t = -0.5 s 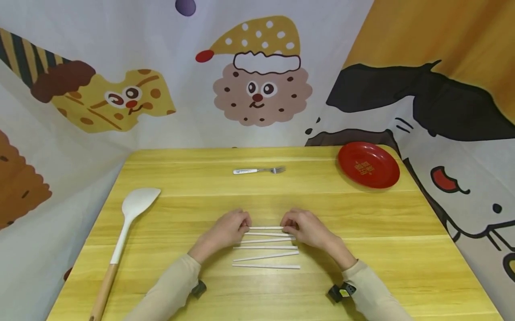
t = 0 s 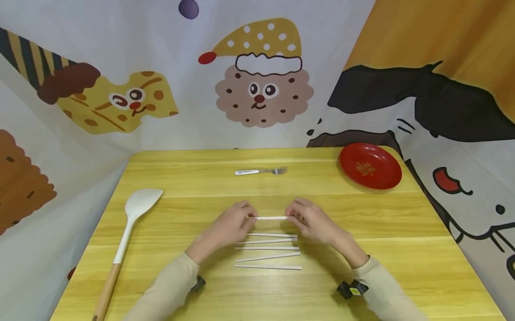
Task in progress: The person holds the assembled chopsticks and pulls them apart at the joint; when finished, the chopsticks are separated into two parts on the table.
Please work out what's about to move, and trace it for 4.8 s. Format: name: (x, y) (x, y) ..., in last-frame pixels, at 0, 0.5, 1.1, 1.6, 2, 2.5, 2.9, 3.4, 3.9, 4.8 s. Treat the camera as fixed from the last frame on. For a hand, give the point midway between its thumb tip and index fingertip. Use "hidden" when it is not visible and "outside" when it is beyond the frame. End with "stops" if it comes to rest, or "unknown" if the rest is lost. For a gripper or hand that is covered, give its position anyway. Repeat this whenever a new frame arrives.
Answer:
white chopstick tip half: (255, 218) (252, 210) (251, 208) (250, 211) (254, 215) (260, 216) (243, 203) (225, 190) (228, 184) (231, 186)
white chopstick handle half: (284, 218) (281, 210) (280, 209) (279, 212) (284, 216) (290, 215) (306, 205) (322, 195) (324, 183) (315, 183)
left hand: (258, 221) (259, 213) (265, 212) (261, 216) (267, 219) (272, 219) unknown
right hand: (288, 219) (278, 214) (269, 213) (270, 216) (275, 219) (282, 220) unknown

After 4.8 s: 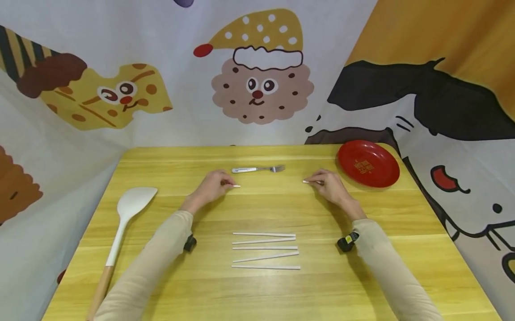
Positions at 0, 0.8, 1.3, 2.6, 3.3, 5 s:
white chopstick tip half: (249, 234) (249, 234) (249, 234) (254, 237) (251, 226) (177, 195)
white chopstick handle half: (280, 235) (280, 235) (280, 235) (275, 235) (279, 223) (340, 203)
left hand: (235, 187) (235, 184) (235, 201) (255, 236) (257, 227) (192, 195)
right hand: (309, 182) (312, 180) (304, 193) (271, 235) (274, 226) (328, 206)

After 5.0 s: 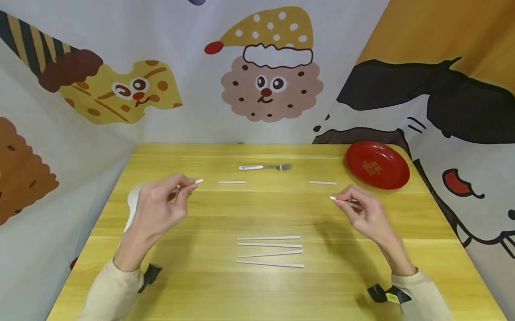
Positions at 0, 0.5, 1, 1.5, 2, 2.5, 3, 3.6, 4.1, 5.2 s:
white chopstick tip half: (186, 187) (219, 192) (225, 189) (233, 191) (231, 197) stops
white chopstick handle half: (346, 203) (334, 201) (333, 191) (329, 193) stops
white chopstick tip half: (253, 239) (253, 239) (253, 239) (253, 239) (253, 239) (253, 239) (253, 239) (253, 239) (253, 239) (258, 230)
left hand: (199, 189) (228, 193) (232, 188) (240, 191) (239, 197) (240, 195) (242, 192) (260, 216) (267, 234) (265, 234)
right hand: (334, 206) (325, 201) (329, 191) (325, 190) (321, 192) (320, 192) (314, 193) (297, 212) (289, 230) (285, 231)

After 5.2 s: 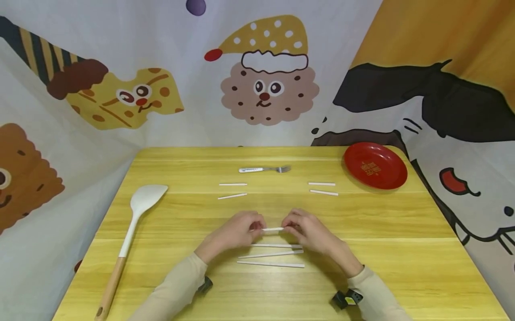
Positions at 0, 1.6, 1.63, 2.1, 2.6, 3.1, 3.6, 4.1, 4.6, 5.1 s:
white chopstick tip half: (257, 229) (254, 218) (254, 218) (259, 218) (200, 199) (224, 195) (233, 190) (232, 196) (233, 202) (233, 203)
white chopstick handle half: (284, 229) (284, 218) (283, 218) (289, 221) (354, 202) (328, 202) (326, 196) (325, 197) stops
left hand: (265, 234) (266, 225) (266, 225) (270, 225) (214, 202) (232, 195) (240, 190) (237, 196) (239, 203) (237, 204)
right hand: (284, 231) (272, 223) (272, 223) (281, 225) (343, 206) (324, 202) (324, 197) (324, 198) stops

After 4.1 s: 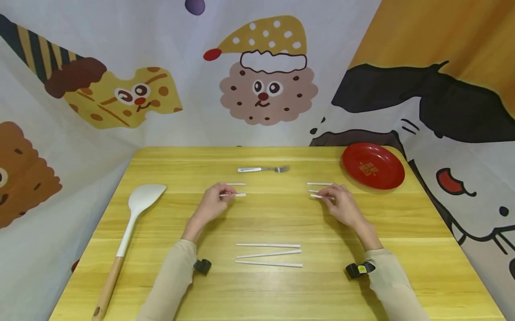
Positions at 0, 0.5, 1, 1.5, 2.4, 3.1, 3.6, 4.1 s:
left hand: (236, 195) (237, 203) (235, 203) (235, 201) (235, 199) (235, 199) (234, 198) (251, 229)
right hand: (322, 198) (320, 201) (321, 201) (321, 198) (317, 195) (314, 195) (312, 195) (290, 225)

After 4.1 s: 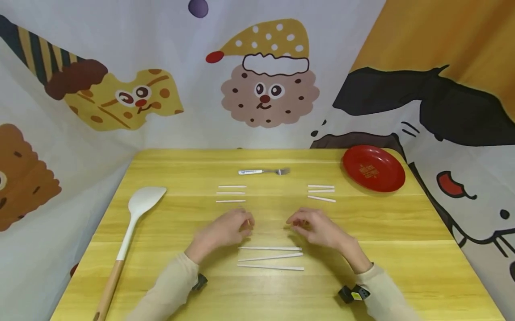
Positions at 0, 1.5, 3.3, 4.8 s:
white chopstick tip half: (253, 248) (260, 230) (194, 201) (226, 206)
white chopstick handle half: (286, 249) (285, 231) (365, 196) (325, 207)
left hand: (253, 232) (271, 235) (202, 202) (234, 208)
right hand: (291, 228) (277, 237) (358, 197) (322, 208)

